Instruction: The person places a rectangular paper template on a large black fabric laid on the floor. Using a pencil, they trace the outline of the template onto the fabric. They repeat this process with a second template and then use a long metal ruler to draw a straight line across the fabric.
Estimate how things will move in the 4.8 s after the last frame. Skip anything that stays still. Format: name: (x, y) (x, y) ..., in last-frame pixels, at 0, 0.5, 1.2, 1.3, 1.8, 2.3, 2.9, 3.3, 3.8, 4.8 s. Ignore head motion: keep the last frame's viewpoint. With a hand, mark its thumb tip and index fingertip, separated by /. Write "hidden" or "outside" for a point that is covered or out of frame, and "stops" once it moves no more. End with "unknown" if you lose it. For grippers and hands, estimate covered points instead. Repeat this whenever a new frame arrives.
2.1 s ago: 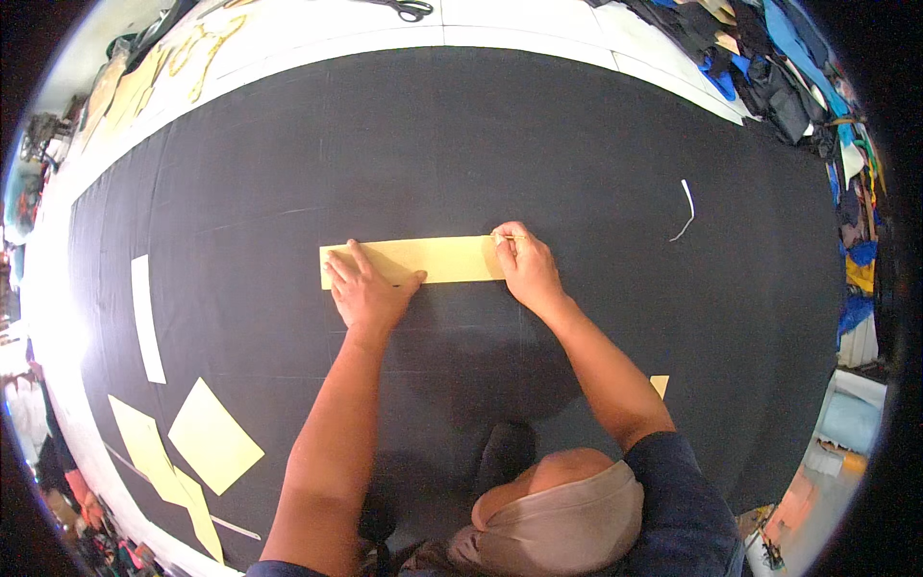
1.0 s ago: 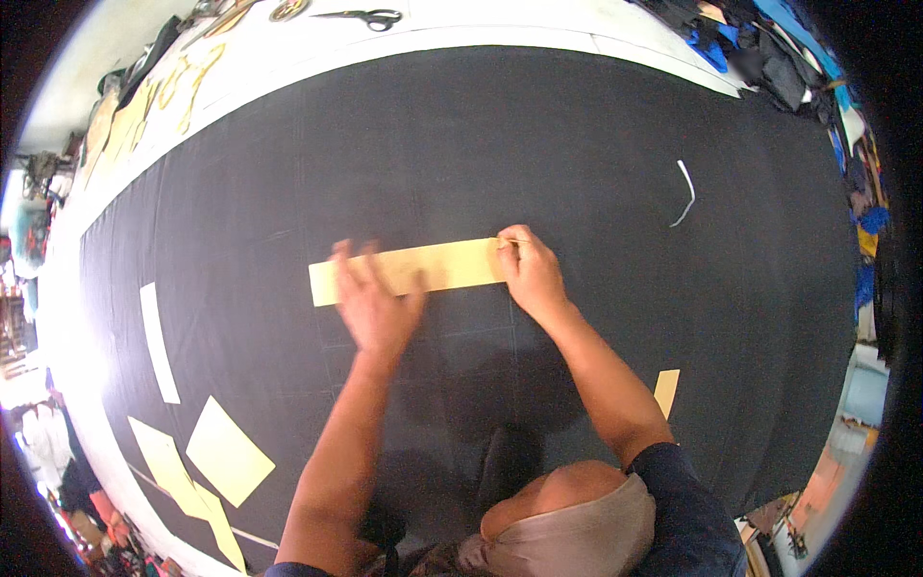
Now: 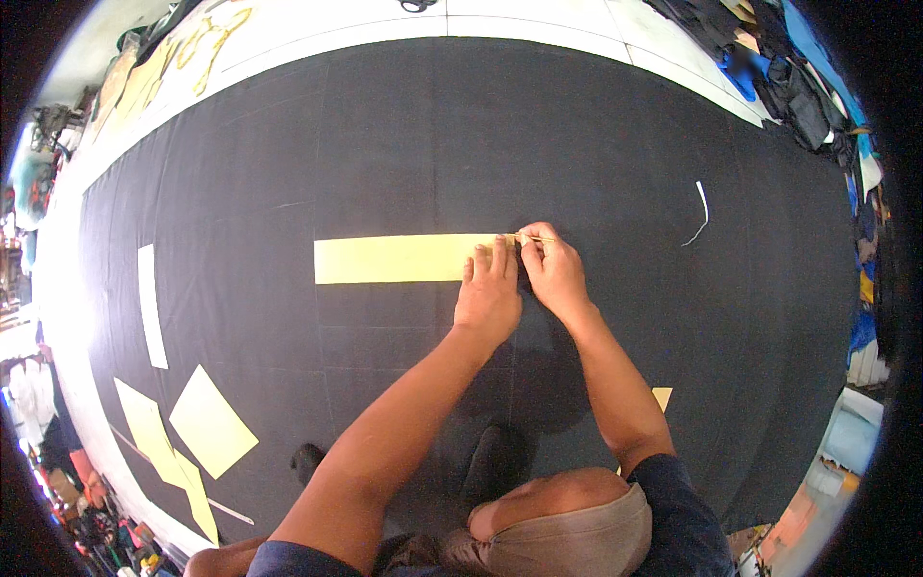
long yellow rectangular paper template: (414, 257) (414, 257) (414, 257) (414, 257) (414, 257) (414, 255) (417, 205) stops
thin yellow pencil: (537, 239) (539, 237) (529, 251) (529, 260) (530, 273) (574, 290) (583, 254) (555, 210) (554, 210) (568, 213)
left hand: (510, 286)/(506, 243) (508, 288)/(503, 243) (501, 285)/(503, 244) (503, 284)/(503, 243) (503, 283)/(503, 243) (475, 287)/(464, 250) (438, 255)/(421, 216) (429, 262)/(417, 223) (432, 263)/(419, 226) (407, 243)/(376, 210)
right hand: (525, 239)/(526, 232) (528, 238)/(531, 234) (521, 248)/(524, 240) (521, 256)/(523, 248) (521, 268)/(525, 263) (556, 293)/(547, 283) (545, 250)/(558, 250) (516, 221)/(539, 214) (510, 224)/(536, 215) (526, 222)/(551, 213)

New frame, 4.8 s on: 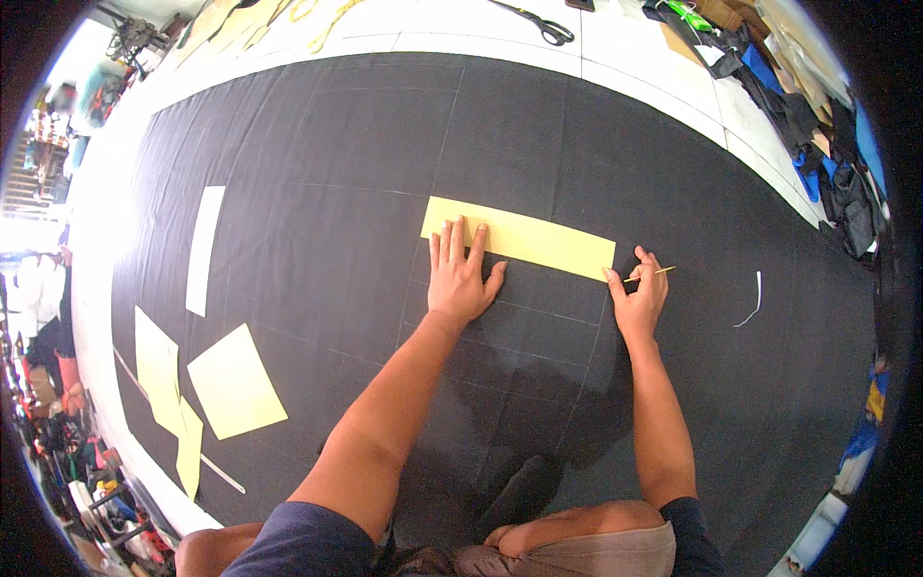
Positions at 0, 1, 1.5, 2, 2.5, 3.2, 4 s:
thin yellow pencil: (649, 274) (646, 271) (647, 271) (563, 185) (451, 191) (547, 220) (603, 243)
left hand: (501, 264)/(481, 224) (504, 246)/(459, 211) (507, 249)/(462, 208) (511, 254)/(443, 209) (514, 256)/(446, 206) stops
right hand: (610, 273)/(634, 270) (600, 272)/(635, 250) (602, 271)/(634, 249) (570, 175)/(549, 173) (444, 194)/(443, 192) (531, 219)/(530, 219) (591, 241)/(591, 238)

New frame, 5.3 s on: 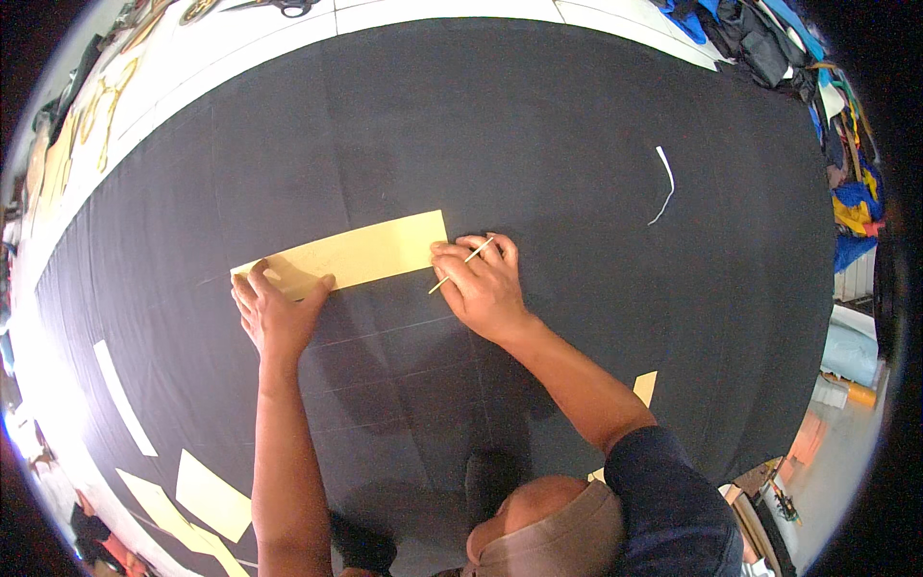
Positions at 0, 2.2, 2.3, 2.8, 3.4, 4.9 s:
long yellow rectangular paper template: (337, 258) (339, 262) (339, 262) (329, 221) (321, 178) (311, 178)
thin yellow pencil: (461, 264) (466, 266) (466, 266) (501, 279) (507, 291) (369, 355)
left hand: (323, 282)/(256, 262) (437, 262)/(430, 217) (436, 261)/(429, 217) (387, 244)/(355, 206) (385, 200)/(349, 165) (169, 347)/(158, 322)
right hand: (441, 272)/(438, 262) (460, 260)/(456, 247) (462, 263)/(458, 249) (487, 285)/(486, 265) (484, 296)/(483, 280) (389, 389)/(396, 367)

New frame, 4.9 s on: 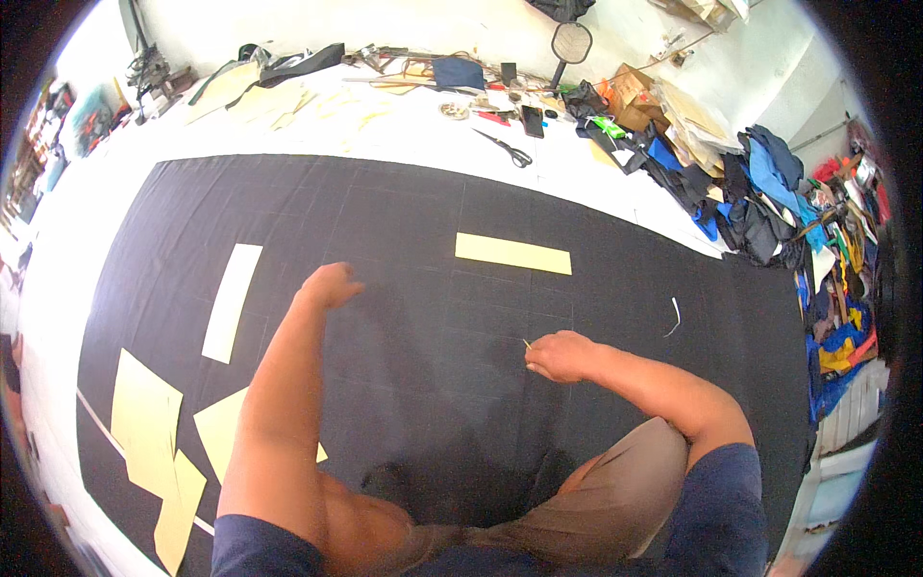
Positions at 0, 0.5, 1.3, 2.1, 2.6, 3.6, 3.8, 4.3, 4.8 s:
thin yellow pencil: (528, 345) (522, 372) (581, 395) (550, 365) (548, 351) (543, 351) (544, 350) (547, 347) (582, 336)
left hand: (358, 288)/(348, 271) (369, 296)/(359, 278) (364, 295)/(353, 283) (334, 285)/(322, 275) (333, 282)/(321, 268) (333, 283)/(318, 271) (330, 283)/(318, 270) (326, 282)/(313, 270) (314, 282)/(302, 267)
right hand: (533, 367)/(536, 360) (513, 387)/(522, 383) (576, 418)/(577, 416) (542, 388)/(537, 382) (537, 372)/(534, 367) (536, 371)/(533, 367) (536, 370)/(533, 367) (538, 366)/(537, 364) (571, 350)/(572, 349)

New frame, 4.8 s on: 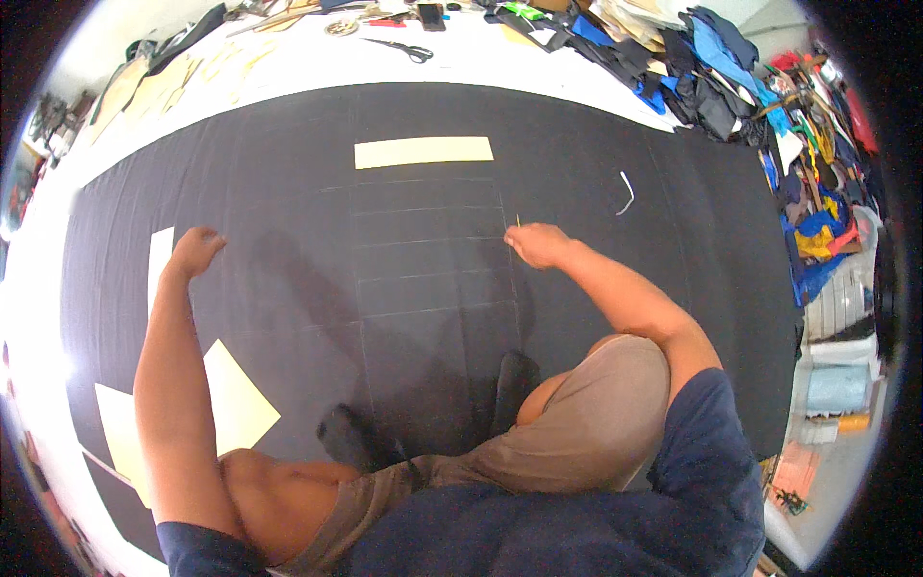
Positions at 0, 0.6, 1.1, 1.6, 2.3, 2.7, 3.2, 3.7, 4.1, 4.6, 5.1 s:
thin yellow pencil: (518, 224) (521, 158) (463, 113) (456, 269) (478, 200) (398, 175) (426, 194) (453, 213) (491, 312) (469, 316) (491, 253)
left hand: (222, 243)/(211, 232) (283, 248)/(275, 236) (276, 237)/(270, 226) (231, 259)/(223, 253) (212, 291)/(199, 282) (207, 292)/(192, 288) (210, 269)/(194, 263) (286, 241)/(280, 222) (334, 234)/(335, 217) (321, 235)/(328, 210) (412, 208)/(400, 173)
right hand: (508, 241)/(511, 240) (513, 178)/(518, 178) (461, 142)/(457, 139) (462, 289)/(455, 281) (472, 220)/(471, 217) (399, 201)/(392, 194) (403, 320)/(398, 317) (455, 236)/(449, 228) (473, 335)/(473, 329) (457, 335)/(456, 325) (479, 263)/(475, 254)

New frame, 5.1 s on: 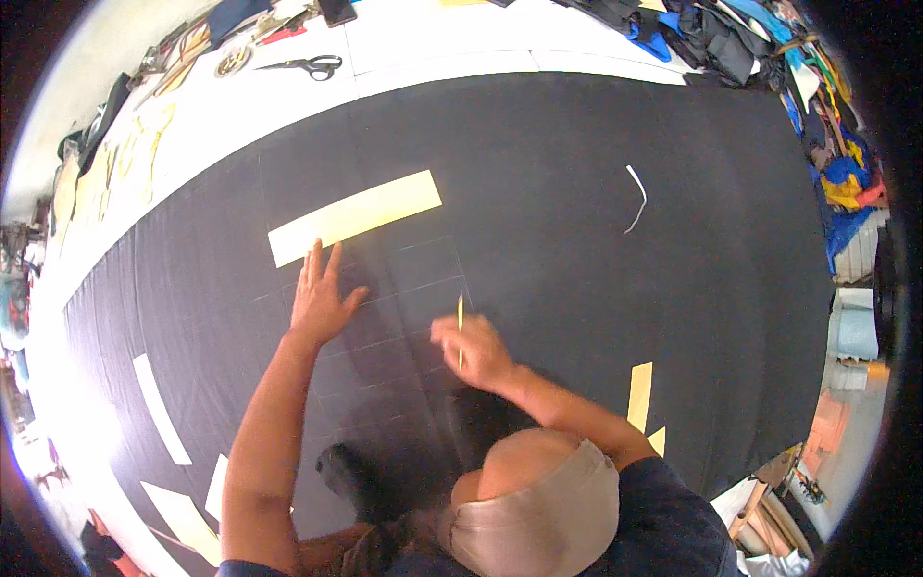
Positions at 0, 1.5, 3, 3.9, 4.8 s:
long yellow rectangular paper template: (355, 213) (365, 243) stops
thin yellow pencil: (460, 329) (494, 205) (499, 204) (493, 208) (377, 174)
left hand: (358, 289)/(334, 246) (383, 287)/(356, 255) (367, 278)/(322, 261) (358, 267)/(313, 265) (371, 258)/(314, 249)
right hand: (447, 345)/(440, 336) (462, 228)/(472, 207) (467, 223)/(478, 205) (456, 230)/(471, 211) (352, 174)/(351, 169)

